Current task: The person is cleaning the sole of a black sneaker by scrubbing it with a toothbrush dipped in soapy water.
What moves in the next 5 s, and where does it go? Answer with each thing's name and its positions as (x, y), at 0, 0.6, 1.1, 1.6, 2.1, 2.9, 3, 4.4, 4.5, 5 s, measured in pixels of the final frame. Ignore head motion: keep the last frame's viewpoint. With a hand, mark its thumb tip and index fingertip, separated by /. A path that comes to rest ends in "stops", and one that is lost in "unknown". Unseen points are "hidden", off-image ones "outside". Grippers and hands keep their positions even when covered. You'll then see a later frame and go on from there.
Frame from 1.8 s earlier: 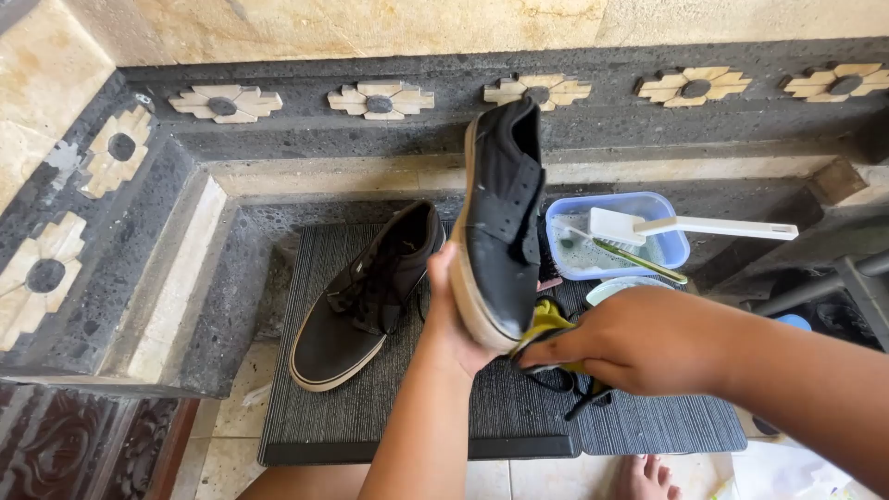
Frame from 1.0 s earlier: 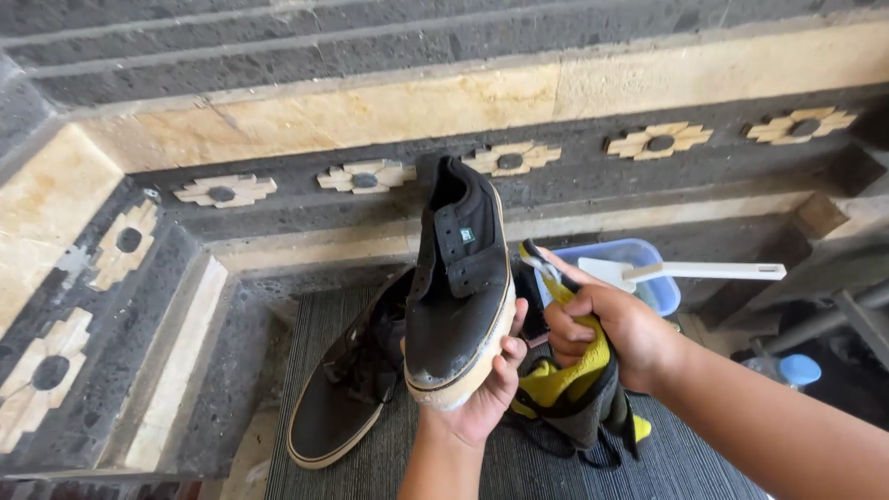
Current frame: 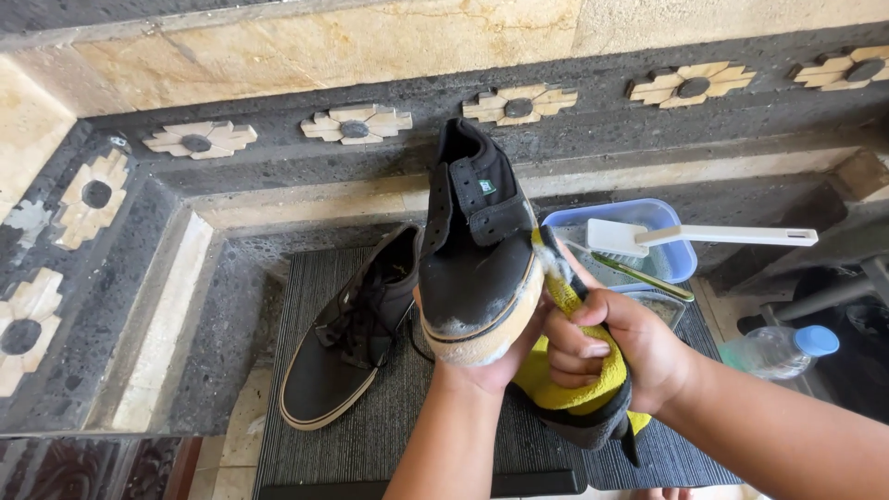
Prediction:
black sneaker with green sole, no laces: (476, 243) (495, 231) (504, 221) (508, 248) (501, 241) (465, 251) (467, 256) (487, 258) (487, 257) (478, 257)
yellow and grey cloth: (576, 378) (584, 421) (579, 475) (626, 453) (616, 463) (606, 417) (602, 414) (600, 401) (601, 401) (592, 405)
left hand: (444, 262)/(505, 230) (462, 236)/(498, 205) (453, 256)/(511, 217) (475, 250)/(516, 248) (458, 255)/(526, 245) (466, 291)/(467, 268) (469, 294)/(469, 273) (502, 300)/(467, 272) (503, 299)/(467, 272) (475, 255)/(465, 243)
right hand: (577, 322)/(543, 292) (592, 367)/(554, 243) (562, 416)/(512, 326) (646, 359)/(679, 398) (613, 379)/(584, 360) (608, 317)/(580, 279) (601, 320)/(585, 274) (626, 335)/(614, 287) (632, 343)/(615, 297) (579, 334)/(536, 310)

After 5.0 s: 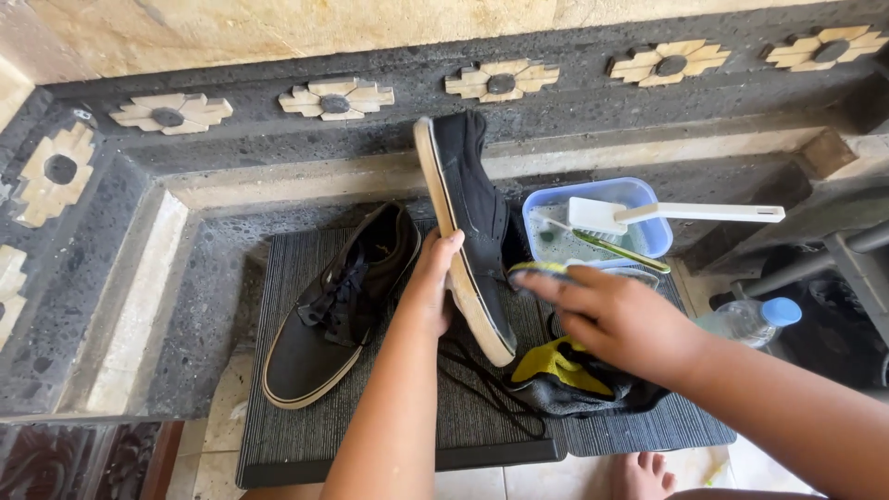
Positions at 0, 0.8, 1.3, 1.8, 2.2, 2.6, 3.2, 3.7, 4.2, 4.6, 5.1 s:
black sneaker with green sole, no laces: (468, 233) (457, 167) (502, 183) (440, 158) (440, 155) (446, 179) (433, 187) (452, 194) stops
yellow and grey cloth: (581, 375) (575, 342) (548, 318) (556, 357) (546, 370) (533, 367) (560, 359) stops
green and white toothbrush: (608, 247) (608, 247) (608, 247) (608, 247) (608, 247) (608, 247) (579, 238) (581, 239) (585, 232) (587, 245) (590, 235)
left hand: (466, 229)/(455, 221) (498, 223)/(412, 180) (537, 242)/(450, 215) (483, 202)/(393, 171) (484, 202)/(393, 173) (479, 205)/(399, 188) (497, 262)/(386, 237) (508, 293)/(413, 266) (506, 294)/(410, 265) (501, 297)/(405, 258) (499, 295)/(403, 256)
right hand: (569, 306)/(527, 285) (561, 241)/(544, 184) (563, 199)/(523, 110) (586, 260)/(587, 209) (578, 305)/(572, 260) (552, 341)/(538, 301) (594, 247)/(601, 232) (632, 258)/(590, 233) (621, 258)/(602, 232) (629, 304)/(601, 245) (619, 293)/(595, 249)

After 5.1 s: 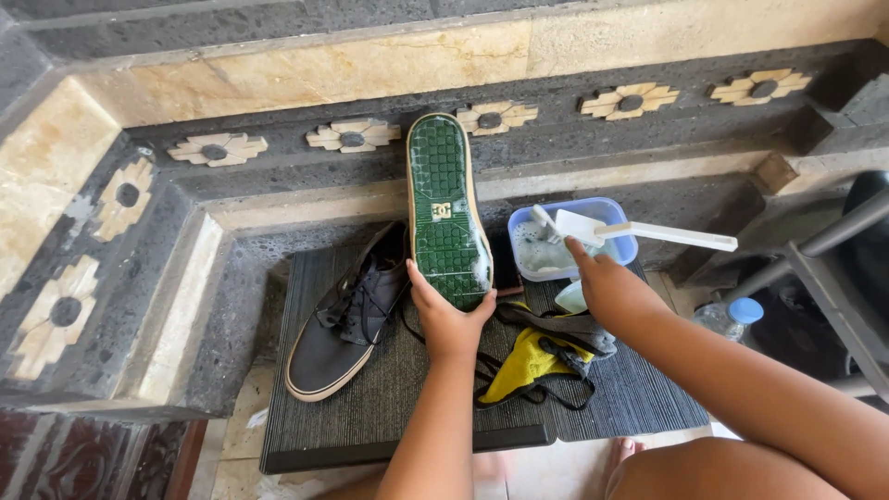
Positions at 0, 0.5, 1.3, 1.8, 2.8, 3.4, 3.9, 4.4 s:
green and white toothbrush: (563, 236) (562, 240) (471, 170) (474, 129) (481, 142) (471, 137) (480, 138) (490, 174)
right hand: (597, 292)/(575, 254) (582, 281)/(566, 245) (513, 183)/(486, 169) (500, 125)/(514, 153) (501, 138)/(514, 141) (491, 141)/(500, 151) (503, 144)/(514, 167) (513, 170)/(526, 187)

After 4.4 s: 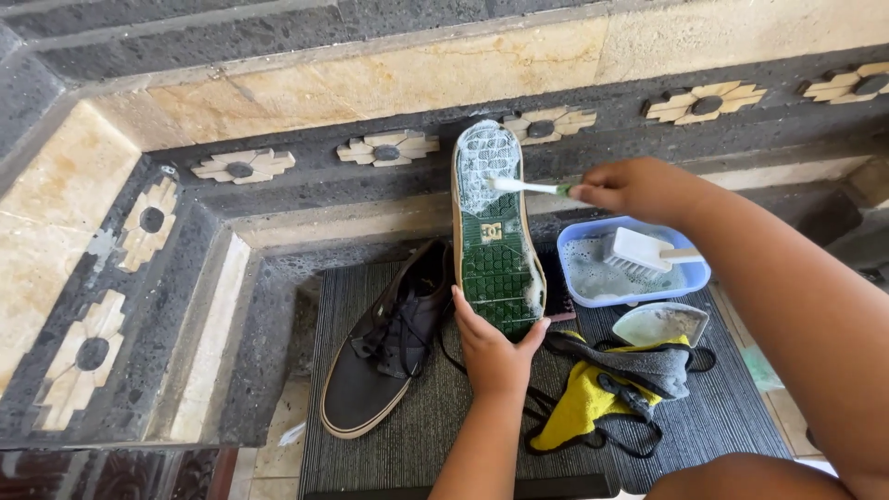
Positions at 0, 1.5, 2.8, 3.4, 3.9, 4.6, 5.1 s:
green and white toothbrush: (545, 189) (545, 197) (552, 208) (559, 225) (626, 265) (556, 265) (537, 266)
left hand: (551, 324)/(456, 292) (548, 322)/(454, 289) (549, 323)/(454, 290) (549, 323)/(452, 290) (551, 320)/(453, 288) (524, 315)/(454, 287) (494, 328)/(450, 285)
right hand: (573, 186)/(585, 203) (572, 214)/(585, 228) (575, 221)/(591, 243) (584, 232)/(599, 244) (660, 271)/(666, 275) (599, 275)/(592, 260) (570, 272)/(566, 263)

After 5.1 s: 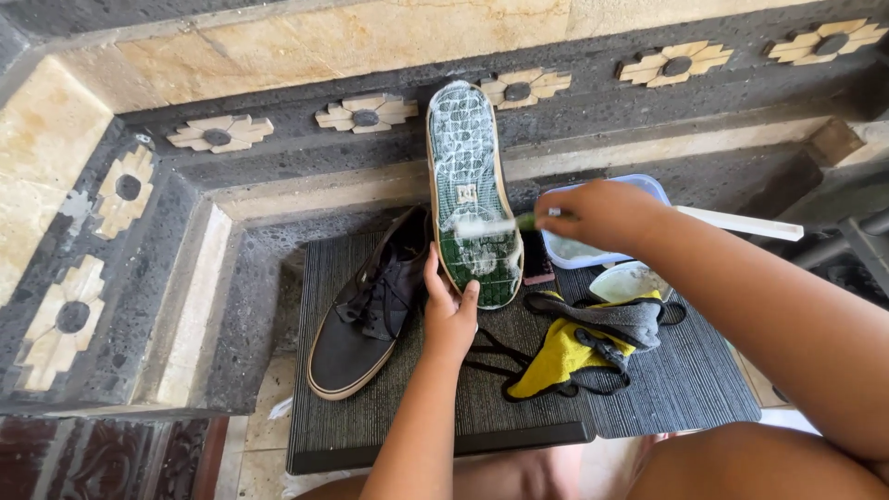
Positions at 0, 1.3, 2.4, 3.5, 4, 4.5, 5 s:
green and white toothbrush: (511, 224) (507, 243) (540, 263) (529, 261) (510, 274) (519, 272) (519, 264)
left hand: (472, 288)/(429, 248) (464, 281)/(444, 255) (452, 276)/(438, 255) (453, 274)/(442, 252) (451, 273)/(443, 253) (451, 275)/(444, 256) (438, 271)/(430, 259)
right hand: (543, 227)/(539, 221) (529, 239)/(533, 245) (564, 259)/(573, 260) (545, 260)/(579, 259) (532, 271)/(555, 274) (535, 259)/(561, 264) (536, 263)/(568, 269)

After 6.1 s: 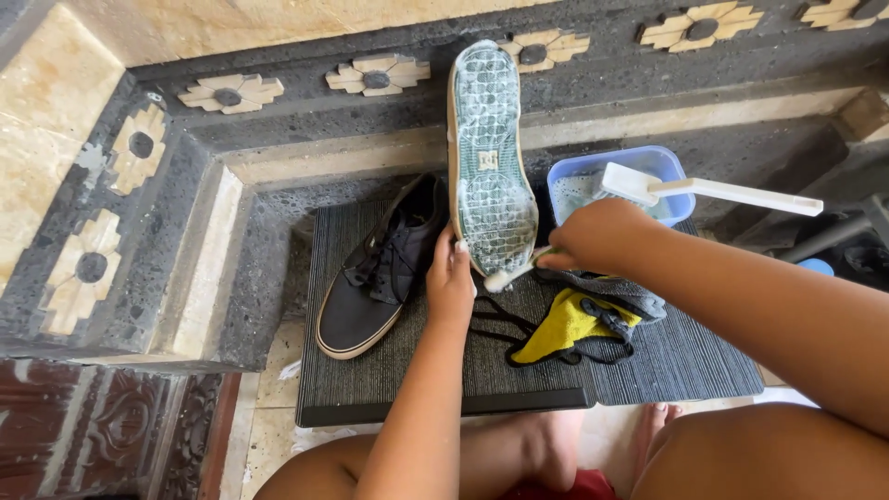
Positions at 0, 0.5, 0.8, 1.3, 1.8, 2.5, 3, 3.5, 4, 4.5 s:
green and white toothbrush: (526, 268) (549, 170) (608, 191) (610, 142) (518, 219) (519, 197) (532, 232) (547, 223) (551, 212) (522, 173)
right hand: (542, 259)/(572, 254) (562, 177)/(589, 202) (621, 195)/(662, 220) (626, 161)/(650, 165) (550, 217)/(544, 213) (547, 195)/(552, 200) (555, 223)/(561, 221) (577, 219)/(584, 228) (583, 208)/(591, 217) (545, 168)/(562, 181)

